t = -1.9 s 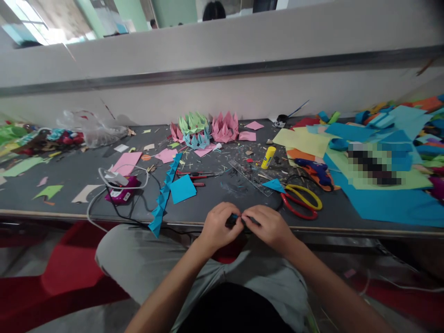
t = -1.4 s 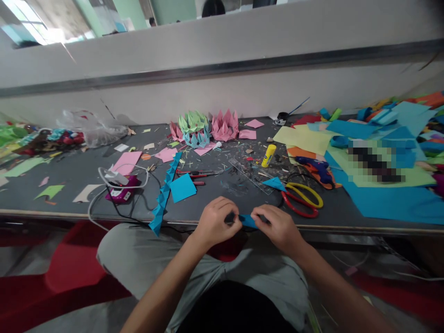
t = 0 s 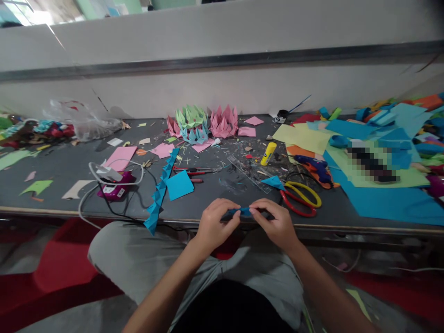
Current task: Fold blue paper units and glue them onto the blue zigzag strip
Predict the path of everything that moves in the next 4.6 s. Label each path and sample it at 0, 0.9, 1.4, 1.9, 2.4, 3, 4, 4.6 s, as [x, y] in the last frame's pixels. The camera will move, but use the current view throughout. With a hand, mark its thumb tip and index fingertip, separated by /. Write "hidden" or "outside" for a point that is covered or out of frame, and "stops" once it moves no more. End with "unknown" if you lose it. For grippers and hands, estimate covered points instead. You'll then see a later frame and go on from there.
blue origami paper square: [244, 212] [242, 217] [235, 218] [242, 216] [243, 215] [240, 219] [240, 211] [240, 220]
left hand: [238, 212]/[240, 209] [240, 216]/[241, 217] [238, 218]/[240, 221] [234, 216]/[236, 215] [233, 216]/[234, 218] [241, 219]/[241, 219] [230, 213]/[229, 211] [236, 220]/[237, 220]
right hand: [253, 210]/[250, 211] [249, 217]/[246, 218] [244, 218]/[242, 222] [252, 217]/[250, 220] [251, 218]/[250, 222] [247, 216]/[246, 219] [251, 215]/[250, 216] [246, 219]/[242, 220]

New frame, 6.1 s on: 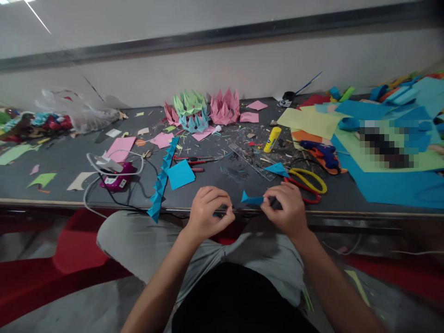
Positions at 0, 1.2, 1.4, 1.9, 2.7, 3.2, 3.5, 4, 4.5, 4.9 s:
blue origami paper square: [254, 200] [232, 198] [229, 197] [231, 200] [229, 199] [228, 197] [224, 192] stops
left hand: [229, 206]/[232, 207] [227, 206]/[230, 201] [230, 208]/[229, 194] [224, 210]/[226, 206] [224, 206]/[228, 200] [221, 204]/[225, 196] [219, 199]/[224, 197] [229, 204]/[225, 201] stops
right hand: [266, 198]/[264, 201] [239, 204]/[232, 198] [234, 209]/[229, 196] [241, 207]/[239, 210] [241, 211]/[238, 213] [237, 209]/[234, 209] [233, 204]/[229, 203] [234, 198]/[234, 201] stops

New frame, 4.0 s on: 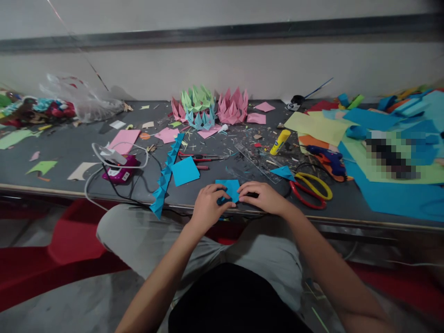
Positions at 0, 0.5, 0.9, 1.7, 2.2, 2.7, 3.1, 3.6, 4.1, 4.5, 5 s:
left hand: [233, 204]/[229, 201] [233, 202]/[231, 202] [230, 203]/[232, 203] [231, 214]/[235, 204] [228, 216]/[232, 208] [235, 219]/[236, 202] [225, 216]/[233, 206] [222, 206]/[226, 204] [228, 206]/[229, 207] [226, 206]/[227, 207] [225, 204]/[225, 206]
right hand: [239, 198]/[239, 201] [239, 196]/[242, 200] [239, 196]/[242, 199] [238, 196]/[241, 199] [237, 196]/[240, 199] [236, 197]/[239, 196] [241, 197]/[241, 194] [240, 197]/[236, 200] [234, 207]/[229, 202] [237, 212]/[229, 204] [237, 213]/[229, 204]

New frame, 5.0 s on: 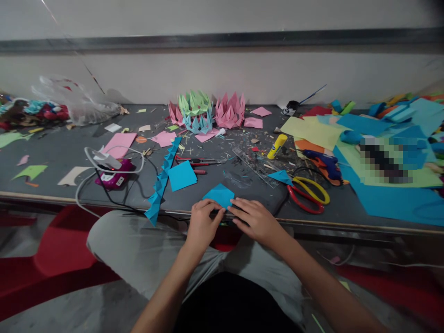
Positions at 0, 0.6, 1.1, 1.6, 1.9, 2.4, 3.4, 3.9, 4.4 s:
left hand: [223, 209]/[223, 211] [223, 209]/[224, 212] [221, 210]/[224, 210] [215, 209]/[225, 207] [213, 216]/[223, 210] [215, 219]/[222, 210] [207, 216]/[207, 209] [209, 203]/[211, 199] [212, 213]/[215, 211]
right hand: [236, 219]/[227, 210] [233, 222]/[226, 210] [235, 218]/[228, 210] [233, 215]/[227, 206] [231, 216]/[226, 205] [230, 216]/[225, 206] [223, 190]/[214, 191] [224, 210]/[219, 207] [225, 214]/[221, 212]

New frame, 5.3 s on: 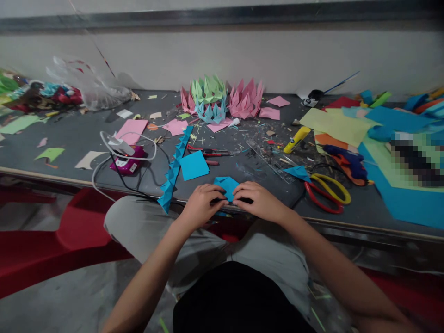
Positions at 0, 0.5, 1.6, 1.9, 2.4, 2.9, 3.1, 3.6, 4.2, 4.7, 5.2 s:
left hand: [226, 202]/[226, 201] [225, 199]/[225, 199] [226, 218]/[228, 201] [218, 216]/[223, 205] [221, 206]/[223, 201] [222, 203]/[223, 202] [222, 201]/[222, 202] [222, 199]/[223, 201] [220, 198]/[222, 200] [215, 205]/[223, 201] [222, 215]/[228, 200]
right hand: [233, 201]/[232, 204] [233, 197]/[235, 200] [231, 198]/[235, 197] [237, 198]/[235, 196] [238, 201]/[231, 201] [234, 210]/[227, 207] [235, 211]/[227, 206] [233, 211]/[226, 204] [232, 211]/[225, 204] [234, 211]/[228, 205] [234, 207]/[229, 201]

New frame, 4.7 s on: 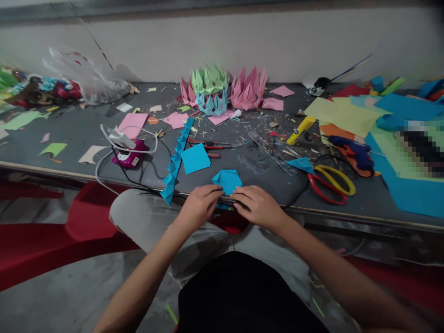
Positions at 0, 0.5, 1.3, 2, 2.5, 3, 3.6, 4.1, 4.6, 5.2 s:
left hand: [217, 197]/[224, 193] [224, 207]/[230, 192] [207, 184]/[209, 184] [222, 178]/[220, 183] [225, 191]/[221, 188] [223, 177]/[223, 179] [223, 175]/[226, 173] [224, 174]/[227, 172] [225, 174]/[225, 175] [224, 191]/[226, 193]
right hand: [236, 203]/[230, 197] [235, 199]/[230, 193] [233, 195]/[230, 193] [233, 175]/[228, 174] [233, 177]/[224, 171] [232, 171]/[231, 170] [235, 177]/[232, 179] [236, 178]/[238, 180] [244, 180]/[247, 189] [238, 186]/[232, 186]

